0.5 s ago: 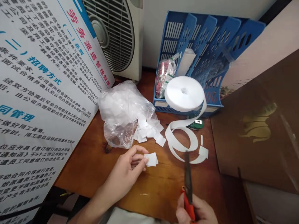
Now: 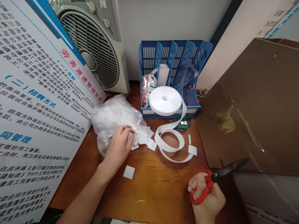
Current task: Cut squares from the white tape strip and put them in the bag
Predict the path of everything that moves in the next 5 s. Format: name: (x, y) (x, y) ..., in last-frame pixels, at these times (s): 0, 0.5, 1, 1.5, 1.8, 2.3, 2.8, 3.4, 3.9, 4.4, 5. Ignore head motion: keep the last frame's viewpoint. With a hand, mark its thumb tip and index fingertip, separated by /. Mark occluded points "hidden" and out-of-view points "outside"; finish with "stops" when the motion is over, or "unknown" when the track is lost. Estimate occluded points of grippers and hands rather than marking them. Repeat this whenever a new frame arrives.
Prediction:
red-handled scissors: (213, 178) (217, 178) (221, 183) (188, 171) (197, 165) (207, 164) (201, 175) (182, 168) (188, 171) (193, 186) (177, 159)
white tape strip: (166, 147) (166, 147) (167, 145) (182, 147) (181, 155) (185, 159) (184, 156) (179, 151) (186, 153) (183, 154) (181, 144)
white tape square: (151, 160) (163, 155) (157, 150) (150, 145) (152, 163) (153, 174) (161, 172) (156, 179) (161, 167) (167, 187) (162, 173)
left hand: (133, 135)/(135, 134) (158, 155)/(161, 150) (187, 163)/(190, 164) (147, 147)/(144, 148) (153, 167)/(150, 171) (152, 180)/(145, 177) (160, 176)/(153, 175) (151, 181)/(152, 178) (159, 166)/(161, 161) (157, 167)/(163, 164) (160, 172)/(163, 167)
right hand: (193, 171)/(197, 180) (198, 171)/(200, 178) (203, 173)/(201, 177) (176, 170)/(172, 176) (173, 162)/(183, 172) (184, 165)/(193, 175) (174, 169)/(185, 180) (161, 173)/(172, 179) (166, 172)/(176, 176) (171, 190)/(178, 192) (168, 173)/(172, 173)

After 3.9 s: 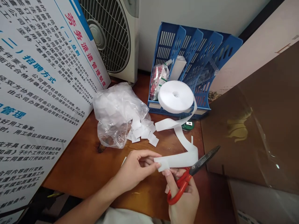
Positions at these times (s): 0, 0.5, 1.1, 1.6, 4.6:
red-handled scissors: (191, 172) (196, 190) (182, 159) (181, 159) hidden
white tape strip: (191, 154) (189, 156) (188, 145) (187, 146) (181, 152)
white tape square: (163, 165) (168, 186) (164, 171) (164, 171) (150, 172)
left hand: (162, 164)/(163, 158) (161, 165)/(166, 162) (163, 170)/(165, 165) (162, 168)/(165, 163) (153, 169)/(156, 170)
right hand: (167, 170)/(176, 175) (172, 190)/(179, 193) (171, 172)/(174, 172) (169, 169)/(174, 170) unknown

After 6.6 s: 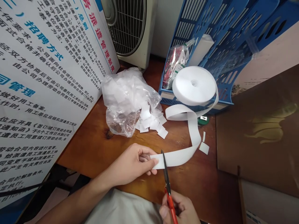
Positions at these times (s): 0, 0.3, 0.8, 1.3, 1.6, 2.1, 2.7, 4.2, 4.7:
red-handled scissors: hidden hidden (186, 176) (187, 176) (187, 175) (180, 146) (194, 153) (184, 154) (181, 153)
white tape strip: (194, 142) (201, 134) (201, 134) (201, 134) (201, 134) (203, 135) (196, 139) (202, 140) (203, 141)
white tape square: (157, 162) (156, 160) (147, 114) (150, 126) (152, 133) (156, 148) (165, 163) (166, 160) (165, 157)
white tape square: hidden (158, 160) (147, 111) hidden hidden hidden hidden hidden hidden
left hand: (160, 161)/(164, 163) (160, 158)/(162, 162) (149, 126)/(149, 128) (146, 116)/(148, 117) (145, 117)/(146, 118) (151, 144)/(151, 147) (163, 160)/(163, 161) (167, 159)/(168, 154) (167, 154)/(165, 152)

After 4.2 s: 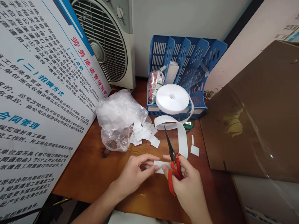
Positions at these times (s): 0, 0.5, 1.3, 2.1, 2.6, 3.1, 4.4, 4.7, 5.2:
red-handled scissors: (174, 159) (171, 158) (177, 142) (165, 150) (207, 172) (181, 199) (168, 180) stops
white tape strip: (183, 143) (184, 143) (183, 136) (187, 140) (190, 146) (190, 136) stops
white tape square: (159, 167) (158, 165) (162, 150) (158, 160) (158, 156) (156, 150) (155, 154) stops
left hand: (159, 167)/(161, 161) (159, 162)/(158, 161) (161, 150)/(162, 145) (161, 158)/(160, 165) (161, 156)/(162, 159) (157, 149)/(160, 152) (157, 152)/(160, 156) stops
right hand: (165, 169)/(168, 165) (164, 164)/(167, 165) (166, 148)/(171, 150) (165, 158)/(164, 156) (189, 172)/(196, 177) (170, 202)/(179, 220) (158, 183)/(165, 197) (159, 183)/(164, 199) (159, 185)/(164, 201)

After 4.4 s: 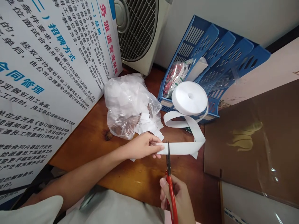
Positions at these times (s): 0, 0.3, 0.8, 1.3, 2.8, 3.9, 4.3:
red-handled scissors: (169, 175) (168, 176) (168, 176) (168, 177) (189, 177) stops
white tape strip: (197, 142) (198, 142) (197, 142) (197, 142) (191, 141) stops
left hand: (166, 148)/(166, 152) (166, 148)/(166, 152) (165, 149)/(165, 153) (165, 149)/(164, 154) (151, 129)/(154, 129) (155, 124)/(157, 122) (155, 126)/(154, 126)
right hand: (160, 176)/(162, 189) (160, 177)/(160, 190) (159, 178)/(160, 192) (158, 179)/(161, 193) (181, 177)/(174, 183) stops

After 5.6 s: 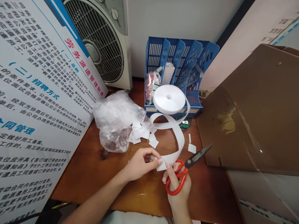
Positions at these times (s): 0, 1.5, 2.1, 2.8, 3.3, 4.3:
red-handled scissors: (187, 166) (184, 166) (186, 167) (175, 175) (168, 181) (166, 181)
white tape strip: (180, 142) (181, 141) (179, 142) (177, 136) (177, 138) (176, 138)
white tape square: (162, 164) (162, 160) (161, 161) (152, 150) (154, 155) (153, 156)
left hand: (163, 162)/(161, 163) (160, 159)/(161, 155) (162, 159)/(163, 156) (153, 147)/(155, 148) (154, 152)/(156, 153) (154, 153)/(157, 154)

